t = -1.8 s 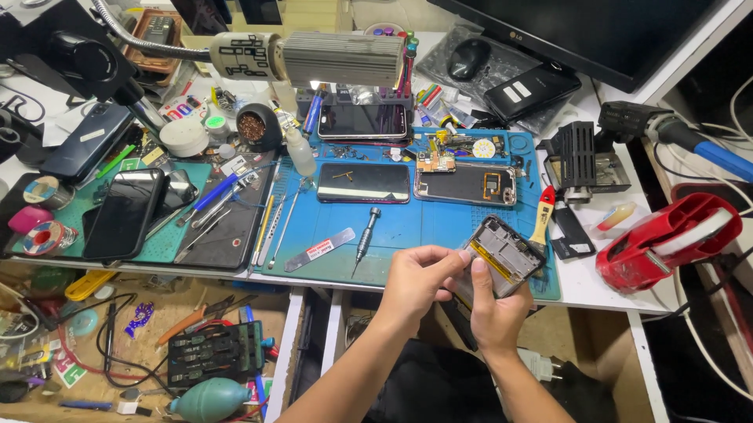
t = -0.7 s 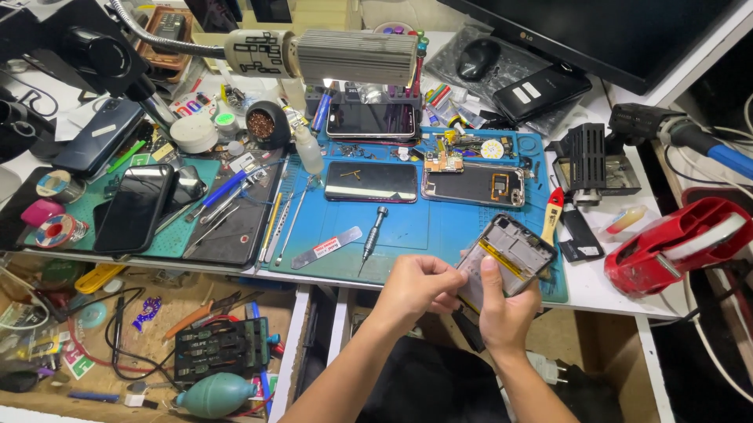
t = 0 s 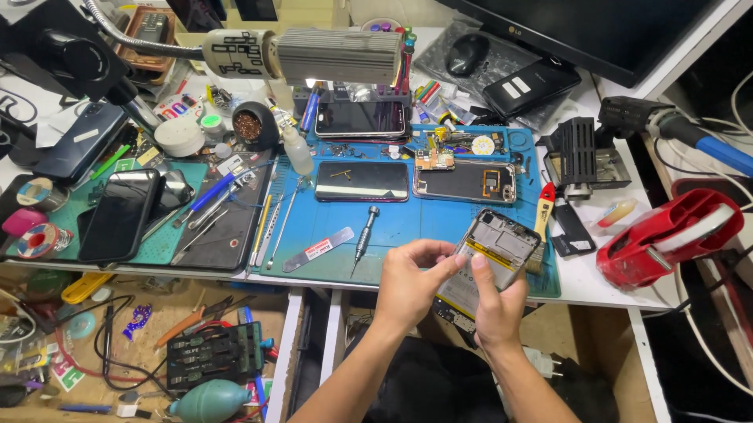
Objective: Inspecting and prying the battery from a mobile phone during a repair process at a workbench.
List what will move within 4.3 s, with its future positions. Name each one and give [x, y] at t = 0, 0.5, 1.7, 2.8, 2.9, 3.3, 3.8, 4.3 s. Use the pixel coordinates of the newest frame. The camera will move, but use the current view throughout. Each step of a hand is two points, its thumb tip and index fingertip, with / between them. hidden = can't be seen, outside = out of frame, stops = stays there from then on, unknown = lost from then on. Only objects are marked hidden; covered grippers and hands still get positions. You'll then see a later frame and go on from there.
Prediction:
opened phone with exposed battery: [487, 268] [472, 272] [472, 254] [464, 256] [465, 254] [464, 254] [466, 254] [455, 266]
copper-shielded phone motherboard: [434, 159] [434, 159] [434, 159] [444, 159] [444, 158] [443, 158] [444, 158] [475, 162]
left hand: [463, 258]/[458, 251] [447, 250]/[451, 248] [460, 305]/[438, 221] [422, 165]/[453, 107] [425, 167]/[456, 109] [419, 163]/[456, 108] [422, 159]/[468, 108] [456, 155]/[508, 106]
right hand: [480, 259]/[490, 238] [470, 262]/[474, 243] [475, 256]/[453, 238] [471, 259]/[464, 246] [471, 258]/[463, 245] [471, 256]/[463, 244] [471, 256]/[460, 239] [467, 263]/[460, 249]

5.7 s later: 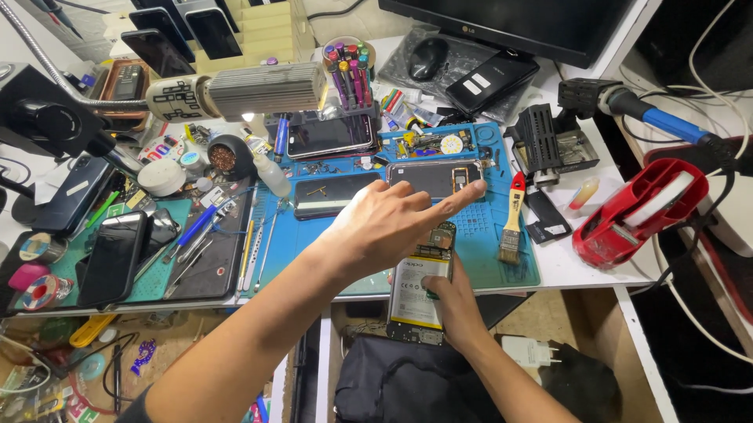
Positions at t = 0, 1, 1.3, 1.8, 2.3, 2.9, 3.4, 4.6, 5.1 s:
opened phone with exposed battery: [421, 283] [420, 283] [419, 284] [418, 285] [417, 286] [418, 286] [419, 287] [443, 248] [441, 241]
copper-shielded phone motherboard: [437, 240] [431, 239] [429, 240] [427, 240] [423, 241] [422, 241] [421, 241] [466, 223] [467, 223]
left hand: [420, 224]/[478, 184] [411, 206]/[473, 153] [408, 204]/[470, 151] [406, 209]/[466, 151] [410, 215]/[456, 144] [410, 215]/[452, 145] [407, 217]/[449, 146] [451, 306]/[421, 190] [431, 286]/[425, 182]
right hand: [427, 278]/[424, 254] [427, 278]/[423, 251] [424, 280]/[422, 251] [422, 281]/[419, 255] [422, 281]/[418, 254] [423, 282]/[419, 256] [424, 282]/[417, 257] [441, 262]/[442, 233] [441, 256]/[430, 245]

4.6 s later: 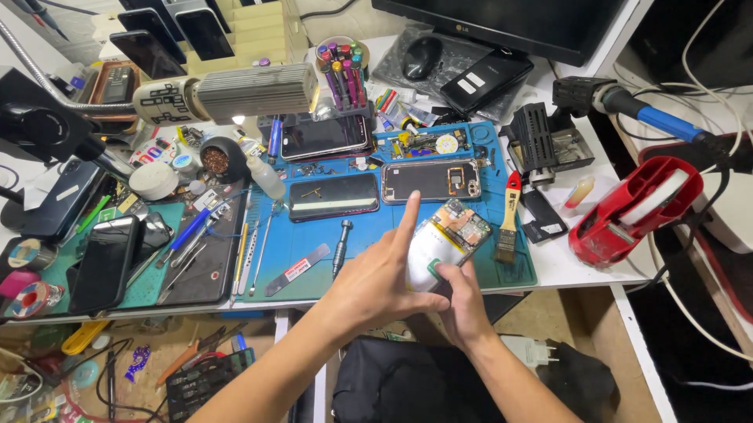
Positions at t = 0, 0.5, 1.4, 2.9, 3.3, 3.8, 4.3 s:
opened phone with exposed battery: [440, 249] [437, 242] [436, 176] stops
copper-shielded phone motherboard: [462, 223] [463, 224] [463, 171] stops
left hand: [449, 309]/[417, 191] [428, 288]/[421, 183] [412, 202]/[431, 114] [424, 187]/[422, 112] [501, 333]/[469, 262] [430, 303]/[427, 264] [385, 287]/[348, 247]
right hand: [438, 263]/[438, 234] [438, 257]/[426, 246] [436, 260]/[428, 240] [435, 259]/[427, 240] [456, 253]/[412, 236] [408, 286]/[394, 253] [415, 292]/[398, 276]

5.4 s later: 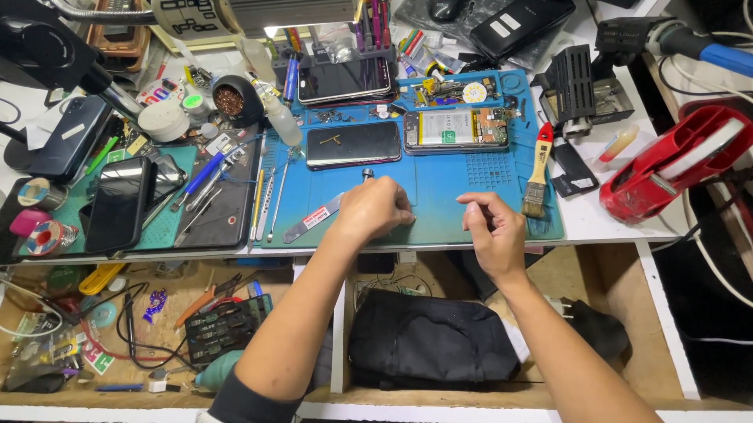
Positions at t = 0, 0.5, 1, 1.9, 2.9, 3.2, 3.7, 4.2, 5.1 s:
tiny flex cable piece: hidden [429, 200] [423, 216] [424, 225] stops
left hand: [405, 216]/[406, 215] [426, 195]/[421, 194] [422, 218]/[419, 221] [425, 224]/[424, 225] [426, 229]/[424, 225] [425, 230]/[425, 230] [424, 229]/[423, 227] [425, 230]/[426, 229] [429, 232]/[430, 231]
right hand: [473, 203]/[460, 202] [458, 207]/[448, 199] [430, 225]/[429, 218] [433, 224]/[428, 223] stops

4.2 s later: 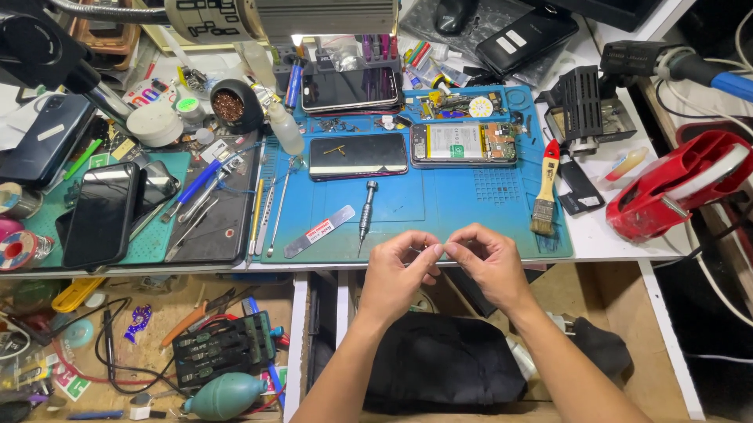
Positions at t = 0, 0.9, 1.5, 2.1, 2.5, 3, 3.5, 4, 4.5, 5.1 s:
left hand: [440, 248]/[440, 247] [444, 250]/[444, 249] [446, 250]/[442, 237] [436, 244]/[434, 244] [435, 244]/[433, 242] [430, 240]/[431, 241] [405, 226]/[406, 228] [363, 170]/[361, 172] [390, 144]/[387, 148] [440, 142]/[440, 149]
right hand: [445, 244]/[446, 242] [448, 241]/[445, 243] [449, 242]/[447, 245] [456, 237]/[450, 239] [449, 240]/[444, 240] [458, 234]/[448, 238] [468, 231]/[453, 230] stops

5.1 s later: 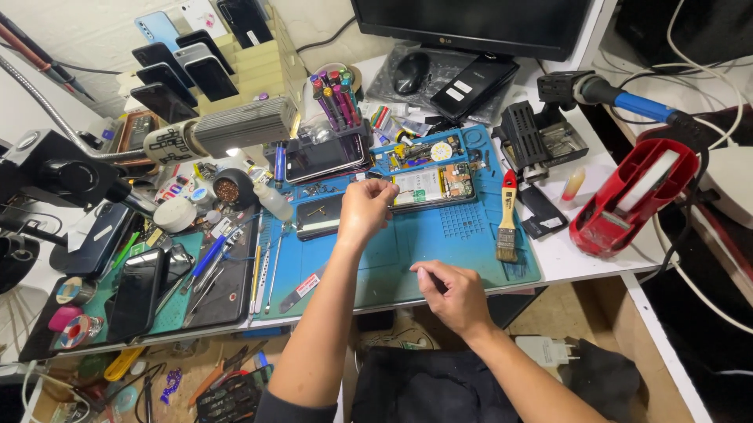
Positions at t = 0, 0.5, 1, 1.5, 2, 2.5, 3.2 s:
left hand: [395, 190]/[397, 195] [405, 185]/[404, 188] [401, 184]/[396, 183] [393, 175]/[395, 170] [391, 158]/[381, 158] [338, 262]/[351, 247] [379, 386]/[388, 381]
right hand: [421, 271]/[411, 273] [420, 272]/[410, 274] [418, 271]/[410, 273] [418, 270]/[411, 273] [418, 270]/[411, 273] [433, 268]/[437, 300] [431, 276]/[436, 298]

